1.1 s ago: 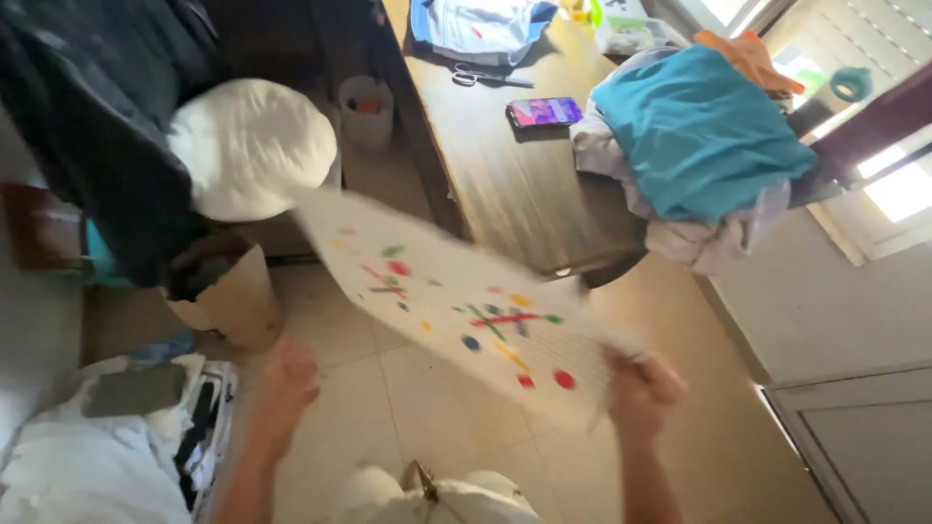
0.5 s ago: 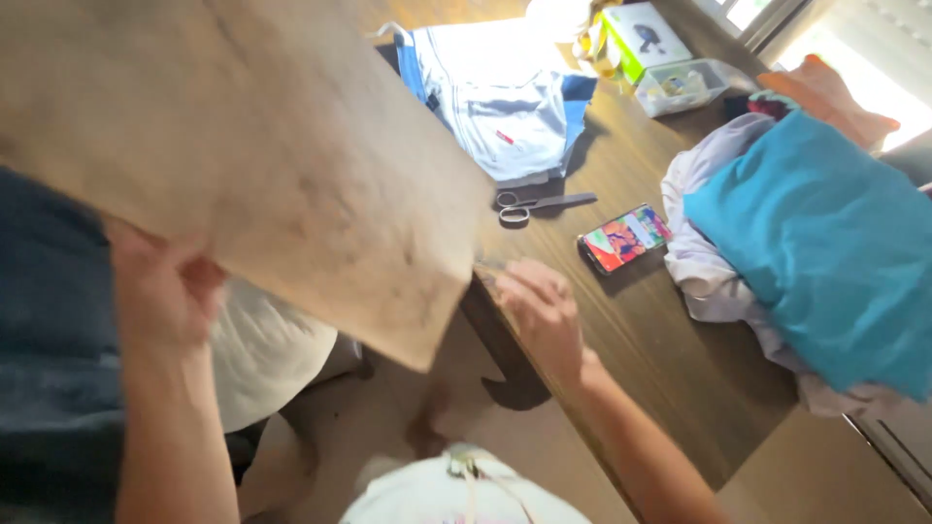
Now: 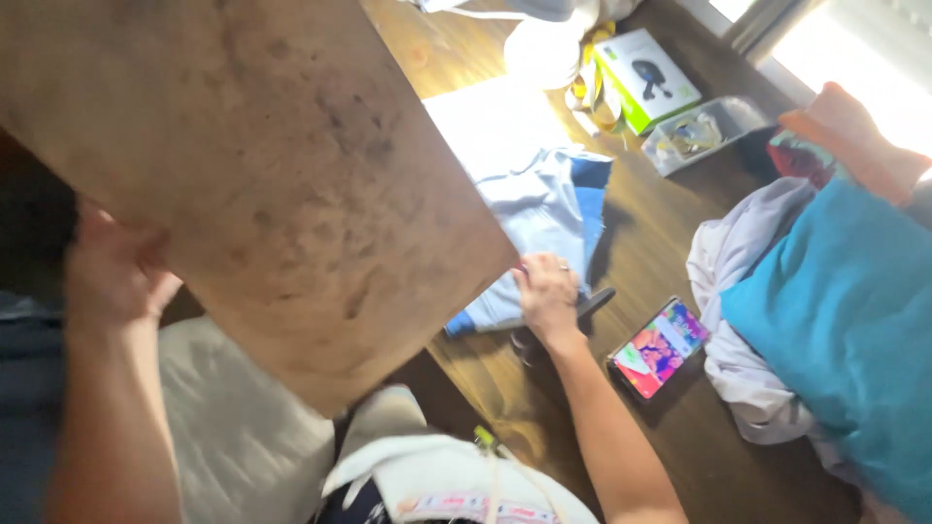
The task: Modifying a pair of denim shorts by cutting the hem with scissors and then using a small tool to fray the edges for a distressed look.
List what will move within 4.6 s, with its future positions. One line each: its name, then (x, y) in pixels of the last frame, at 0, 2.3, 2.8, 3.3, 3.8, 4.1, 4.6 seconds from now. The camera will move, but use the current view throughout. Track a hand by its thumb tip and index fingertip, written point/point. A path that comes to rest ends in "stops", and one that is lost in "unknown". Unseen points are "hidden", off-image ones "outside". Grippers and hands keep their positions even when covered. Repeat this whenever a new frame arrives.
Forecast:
white gridded cutting mat: (255, 167) (402, 80) (392, 55) stops
light blue denim shorts: (517, 204) (682, 324) (425, 174) (425, 143) (468, 177) (515, 171) (515, 168)
red seam ripper: hidden hidden (592, 246) (582, 289) stops
left hand: (166, 226)/(119, 150) (521, 226)/(545, 180) (309, 61)/(322, 65) (395, 37)/(382, 5) (536, 80)/(554, 70) (534, 150)/(551, 125) (425, 181)/(441, 162)
right hand: (516, 272)/(524, 270) (906, 195)/(867, 204) (585, 256)/(576, 256) (462, 230)/(469, 218) (468, 225)/(499, 220) (507, 229)/(533, 226) (480, 215)/(483, 197)

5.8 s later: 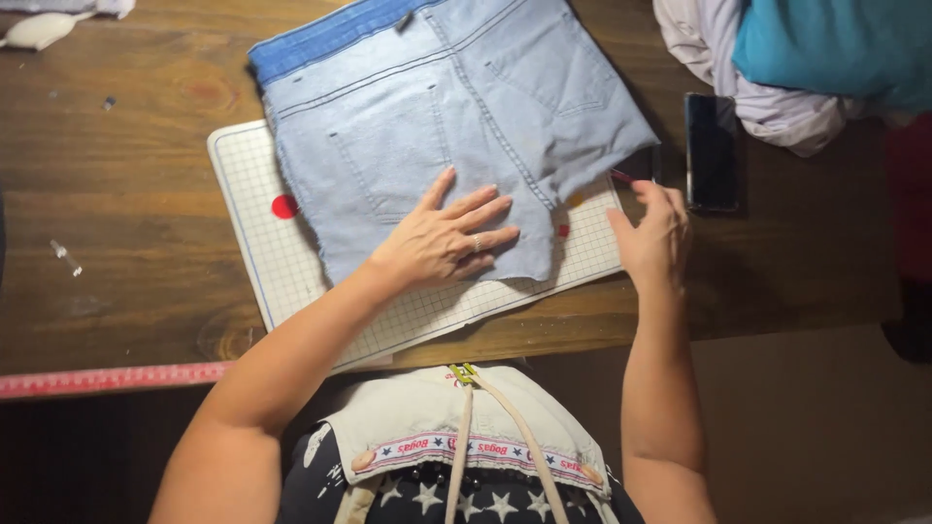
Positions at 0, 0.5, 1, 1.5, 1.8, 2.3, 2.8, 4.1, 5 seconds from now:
metal scissors: (670, 217) (677, 220) (660, 244) (488, 257) (514, 263) (505, 280) (514, 312) (531, 214) (525, 219)
left hand: (492, 262)/(519, 234) (489, 281)/(532, 272) (482, 272)/(496, 219) (480, 256)/(478, 264) (472, 258)/(473, 258) (469, 242)/(481, 235) (487, 272)/(520, 230) (492, 259)/(508, 216) (492, 261)/(520, 219)
right hand: (609, 214)/(628, 193) (674, 257)/(698, 239) (693, 237)/(708, 255) (519, 231)/(545, 193) (501, 236)/(499, 229) (527, 271)/(497, 281) (504, 290)/(499, 309) (538, 179)/(520, 219) (518, 209)/(513, 253)

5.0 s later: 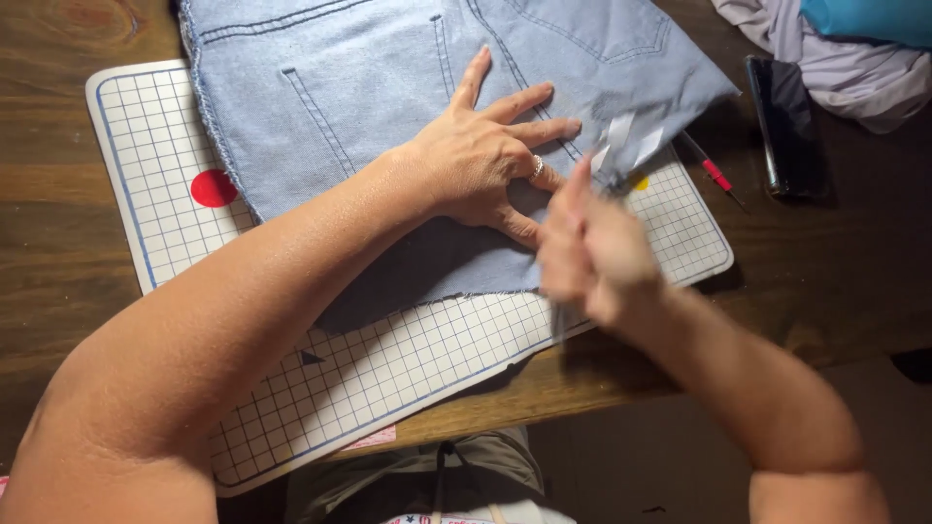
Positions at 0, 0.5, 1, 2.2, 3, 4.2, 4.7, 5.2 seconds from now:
light blue denim shorts: (437, 116) (438, 116) (436, 119) (256, 64) (214, 48) (186, 49) (190, 59) (183, 59)
metal scissors: (612, 175) (650, 165) (873, 185) (788, 69) stops
red seam ripper: (714, 172) (714, 172) (714, 172) (715, 143) (556, 3) (488, 30) (481, 37) (499, 16)
left hand: (550, 255)/(579, 195) (551, 259)/(584, 195) (555, 238)/(577, 164) (543, 221)/(557, 109) (491, 37)/(493, 20) (465, 49)/(471, 62) (468, 56)/(472, 65) (472, 61)/(473, 70)
right hand: (591, 166)/(584, 238) (638, 130)/(614, 200) (872, 168)/(802, 228) (707, 163)/(720, 157) (526, 45)/(524, 24) (480, 68)/(488, 34) (475, 60)/(482, 25) (502, 36)/(501, 9)

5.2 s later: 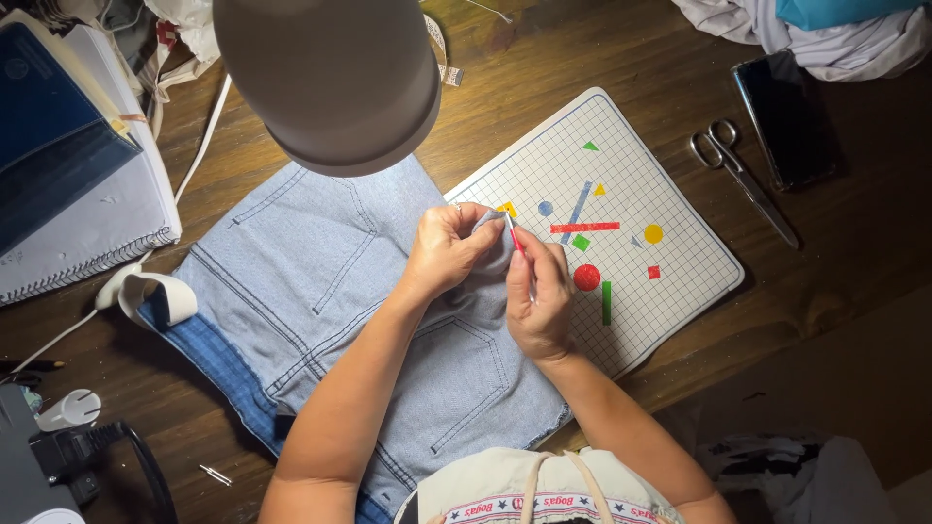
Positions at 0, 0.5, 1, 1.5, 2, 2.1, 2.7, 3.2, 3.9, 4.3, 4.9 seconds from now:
red seam ripper: (520, 247) (533, 252) (525, 255) (527, 245) (534, 254) (534, 254) (549, 242) (525, 255) (575, 267) (543, 272) hidden
left hand: (502, 227)/(503, 227) (498, 221)/(499, 219) (496, 222)/(499, 220) (502, 224)/(502, 227) (500, 219)/(501, 220) (500, 219)/(502, 220) (506, 226)/(507, 225) (504, 224)/(506, 225) (514, 237)/(514, 243) (511, 238)/(515, 238) (518, 240)/(516, 239)
right hand: (524, 255)/(518, 230) (524, 248)/(525, 241) (510, 244)/(514, 242) (513, 231)/(521, 228) (526, 242)/(527, 245) (522, 241)/(525, 243) (534, 227)/(534, 231) (511, 236)/(516, 236) (560, 233)/(559, 248) (530, 257)/(533, 265) (521, 215)/(526, 224)

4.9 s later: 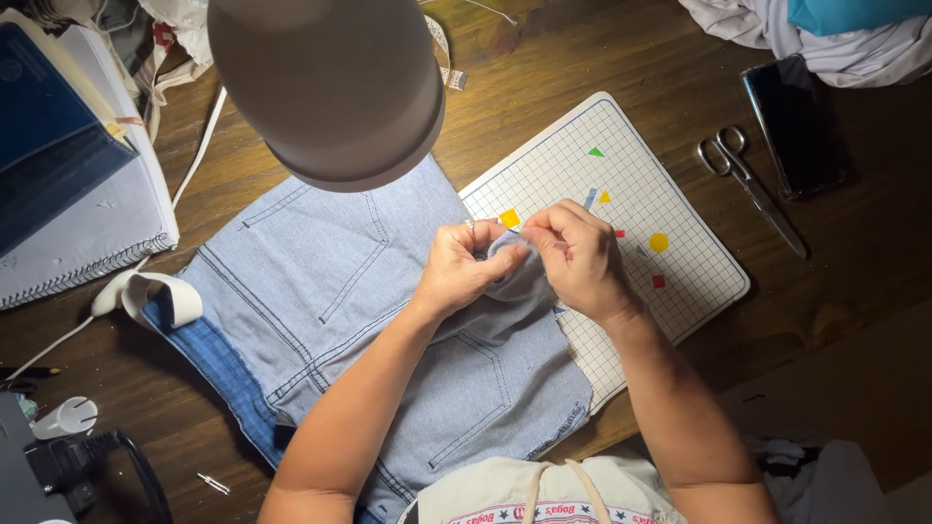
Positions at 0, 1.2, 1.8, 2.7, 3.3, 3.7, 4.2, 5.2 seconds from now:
light blue denim shorts: (352, 329) (352, 330) (342, 338) (343, 334) (339, 338) stops
left hand: (522, 249)/(520, 247) (512, 246)/(510, 250) (512, 286)/(503, 269) (505, 262)/(501, 253) (499, 252)/(494, 220) (509, 270)/(491, 229) (505, 267)/(489, 217) (511, 259)/(506, 243)
right hand: (526, 224)/(530, 233) (588, 185)/(588, 190) (498, 255)/(493, 267) (524, 250)/(510, 252) (517, 241)/(505, 258) (522, 245)/(513, 259) (512, 245)/(516, 260) (521, 234)/(506, 232)

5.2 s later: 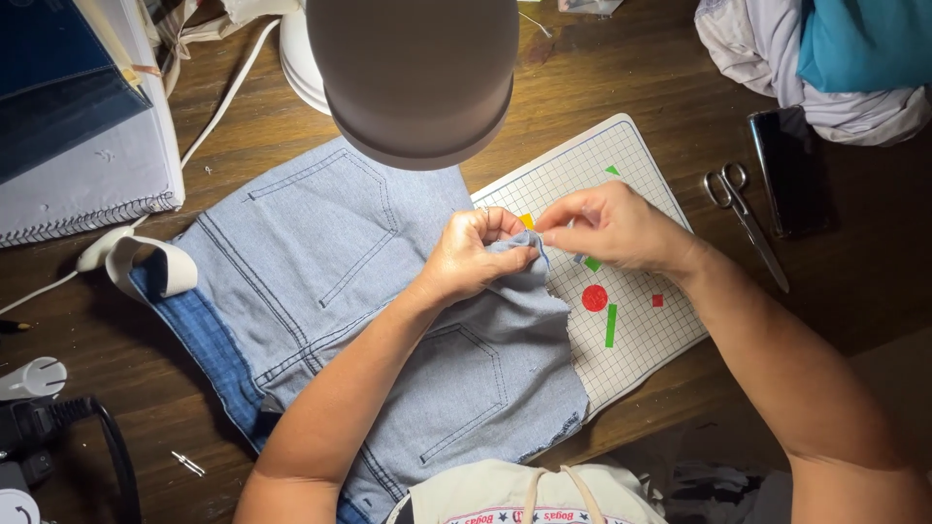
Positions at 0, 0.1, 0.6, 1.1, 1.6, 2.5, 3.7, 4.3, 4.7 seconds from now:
light blue denim shorts: (349, 316) (351, 315) (349, 315) (351, 313) (351, 314) (350, 314) (359, 314) (388, 350) (398, 357)
red seam ripper: hidden hidden hidden hidden hidden (554, 272) (549, 257) (553, 267) (569, 298)
left hand: (536, 260)/(533, 244) (534, 259)/(532, 244) (536, 257)/(535, 243) (537, 259)/(535, 246) (535, 251)/(533, 239) (527, 240)/(528, 232) (524, 227)/(527, 222) (513, 210)/(511, 203) (518, 211)/(516, 200)
right hand: (553, 236)/(537, 233) (547, 243)/(535, 237) (548, 227)/(544, 234) (550, 236)/(545, 240) (552, 234)/(549, 241) (549, 276)/(557, 273) (544, 259)/(549, 264) (539, 260)/(551, 264) (552, 288)/(562, 292)

